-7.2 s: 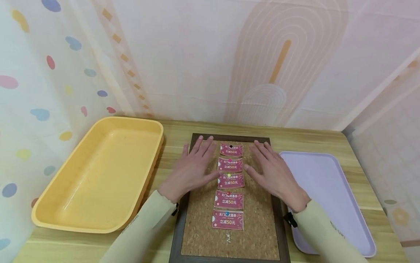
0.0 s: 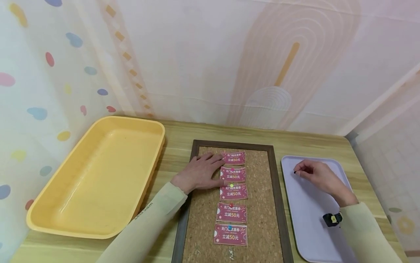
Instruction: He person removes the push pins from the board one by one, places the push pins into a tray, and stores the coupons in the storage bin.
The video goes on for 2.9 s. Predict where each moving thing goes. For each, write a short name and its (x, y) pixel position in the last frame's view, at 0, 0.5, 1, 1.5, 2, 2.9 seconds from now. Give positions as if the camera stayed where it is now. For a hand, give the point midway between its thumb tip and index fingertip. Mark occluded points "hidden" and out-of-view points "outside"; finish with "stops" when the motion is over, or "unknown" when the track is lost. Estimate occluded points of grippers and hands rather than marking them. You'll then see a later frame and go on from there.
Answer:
right hand: (285, 171) (283, 174) (282, 174) (282, 173) (283, 170) (256, 178)

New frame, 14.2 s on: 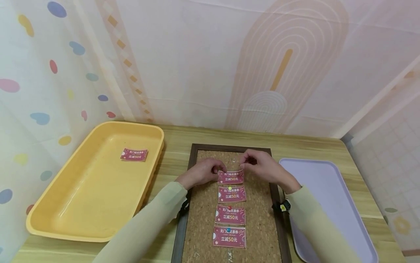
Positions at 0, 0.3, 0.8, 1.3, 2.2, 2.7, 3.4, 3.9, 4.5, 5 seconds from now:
pink push pin: (240, 167) (249, 168) (267, 172) (288, 176) (297, 184) (294, 187) stops
right hand: (231, 165) (239, 166) (257, 171) (278, 176) (288, 183) (283, 184) (282, 184) (280, 182) (254, 188) (247, 191)

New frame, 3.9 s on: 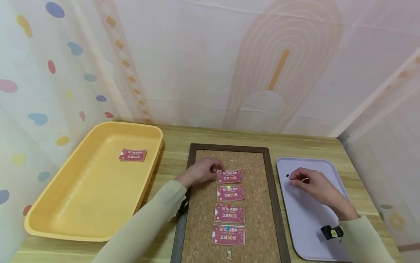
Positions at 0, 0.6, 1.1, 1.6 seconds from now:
right hand: (278, 180) (252, 187) (246, 190) (245, 190)

